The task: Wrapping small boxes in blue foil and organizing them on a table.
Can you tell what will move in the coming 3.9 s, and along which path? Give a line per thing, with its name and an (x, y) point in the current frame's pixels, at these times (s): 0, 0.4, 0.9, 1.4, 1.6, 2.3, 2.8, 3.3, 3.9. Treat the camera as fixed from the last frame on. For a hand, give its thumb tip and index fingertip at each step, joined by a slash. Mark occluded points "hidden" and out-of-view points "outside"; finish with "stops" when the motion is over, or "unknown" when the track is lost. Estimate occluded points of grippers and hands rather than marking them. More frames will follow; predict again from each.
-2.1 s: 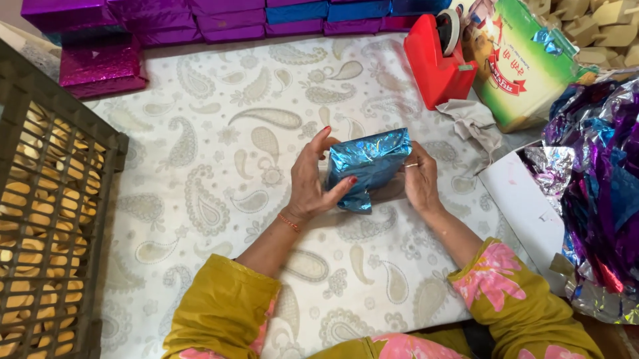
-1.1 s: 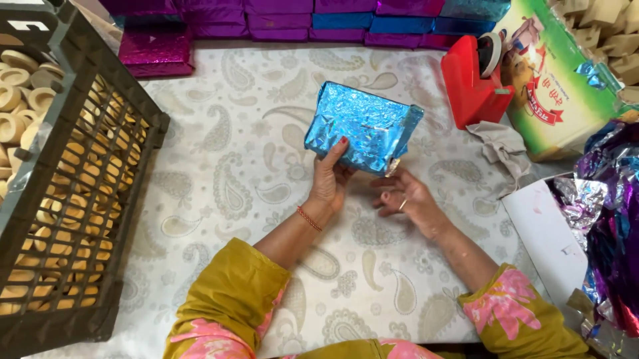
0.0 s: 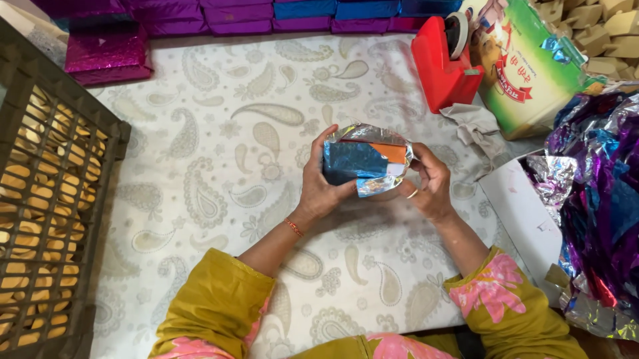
small box wrapped in blue foil: (366, 162) (368, 167) (376, 174) (371, 154) (372, 151) (378, 145) (377, 162) (376, 170) (378, 174)
left hand: (368, 183)/(337, 125) (372, 185)/(347, 145) (366, 184)/(354, 171) (386, 188)/(367, 166) (377, 181)/(369, 179) (366, 181)/(341, 142) (371, 179)/(351, 141) (369, 182)/(353, 149) (379, 184)/(339, 144)
right hand: (398, 187)/(400, 146) (390, 188)/(400, 149) (377, 189)/(395, 151) (389, 176)/(398, 149) (385, 176)/(395, 149) (387, 167)/(411, 144) (389, 183)/(405, 144) (396, 182)/(406, 146) (398, 184)/(416, 153)

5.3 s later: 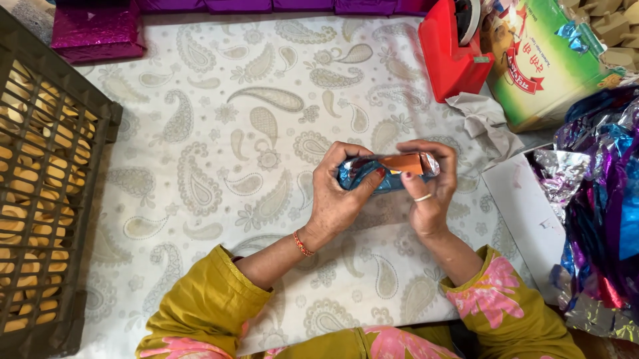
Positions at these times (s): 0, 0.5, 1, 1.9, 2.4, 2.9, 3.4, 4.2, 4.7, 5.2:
small box wrapped in blue foil: (387, 171) (379, 169) (378, 167) (378, 169) (378, 168) (373, 171) stops
left hand: (380, 174)/(369, 161) (379, 171)/(366, 161) (376, 168)/(364, 159) (378, 172)/(347, 143) (371, 177)/(361, 170) (352, 178)/(333, 155) (373, 176)/(361, 170) (365, 172)/(363, 135) (366, 173)/(373, 163) (363, 173)/(370, 161)
right hand: (404, 172)/(415, 146) (412, 167)/(418, 165) (426, 172)/(409, 160) (415, 171)/(405, 150) (414, 170)/(404, 148) (412, 173)/(401, 153) (411, 171)/(403, 151) (411, 173)/(402, 150) (409, 172)/(404, 156) (406, 171)/(399, 164)

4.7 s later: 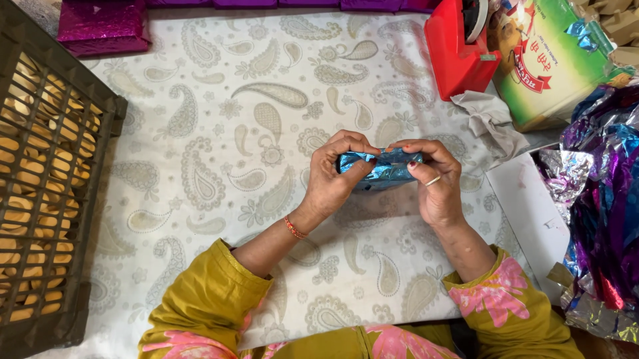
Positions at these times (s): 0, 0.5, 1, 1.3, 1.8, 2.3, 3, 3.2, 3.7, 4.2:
left hand: (368, 167)/(376, 157) (366, 167)/(372, 155) (382, 183)/(372, 160) (377, 171)/(373, 162) (377, 173)/(372, 160) (373, 172)/(369, 161) (374, 173)/(369, 162) (375, 171)/(368, 160) (377, 175)/(369, 157) (368, 170)/(370, 156)

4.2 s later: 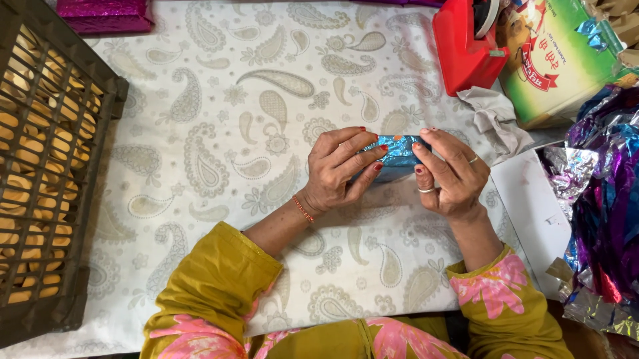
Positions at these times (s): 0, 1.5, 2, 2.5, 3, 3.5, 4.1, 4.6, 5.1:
right hand: (417, 160)/(415, 144) (419, 164)/(420, 156) (414, 157)/(422, 149) (418, 158)/(419, 150) (552, 12)/(545, 9) (495, 39)/(499, 50) (505, 44)/(507, 42) (496, 67)/(503, 62) (498, 72)/(503, 70)

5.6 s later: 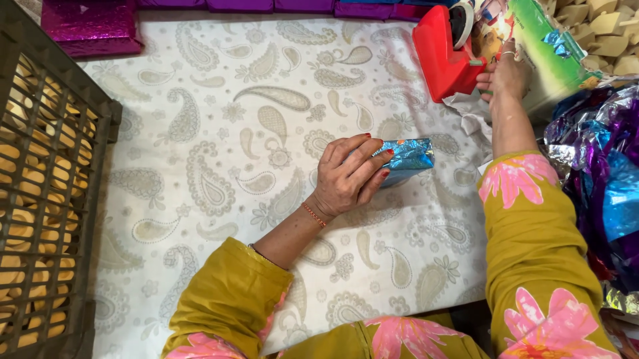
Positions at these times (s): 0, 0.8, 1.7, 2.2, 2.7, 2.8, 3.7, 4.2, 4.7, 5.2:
piece of clear tape: hidden hidden hidden hidden hidden hidden (438, 142) (412, 158) (406, 161) hidden
left hand: (386, 168)/(387, 154) (386, 168)/(387, 154) (386, 168)/(388, 155) (387, 168)/(389, 154) (389, 169)/(390, 154) (389, 169)/(390, 153) (393, 169)/(390, 155) (396, 177)/(394, 161) stops
right hand: (510, 38)/(487, 69) (480, 67)/(481, 64) (475, 69)/(476, 68) (477, 67)/(477, 69) (475, 70)/(477, 71) (476, 75)/(477, 76) (450, 144)/(446, 141) (420, 160)/(419, 156) (414, 164)/(415, 160) (415, 167)/(427, 163)

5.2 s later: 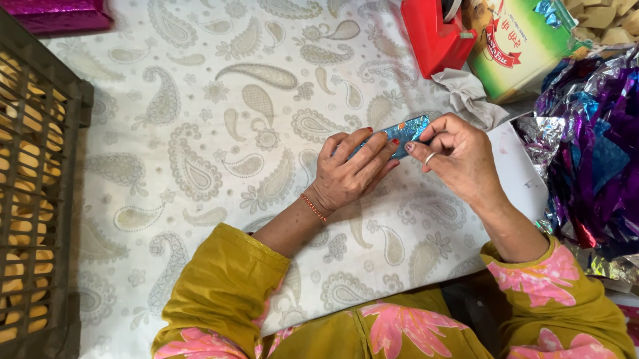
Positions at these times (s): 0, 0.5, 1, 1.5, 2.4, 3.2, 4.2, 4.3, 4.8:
small box wrapped in blue foil: (396, 138) (396, 130) (396, 128) (397, 129) (369, 114) (362, 110) (398, 100) (399, 99) (394, 95)
left hand: (394, 158)/(393, 143) (388, 150)/(384, 132) (389, 147)/(387, 124) (387, 149)/(379, 122) (371, 128)/(340, 102) (345, 107)/(338, 103) (359, 116)/(350, 97) stops
right hand: (410, 148)/(422, 143) (474, 106)/(475, 101) (433, 127)/(432, 116) (428, 135)/(433, 114) (411, 129)/(410, 112) (384, 160)/(382, 139) (432, 108)/(418, 102) (432, 107)/(417, 104) (432, 109)/(415, 106)

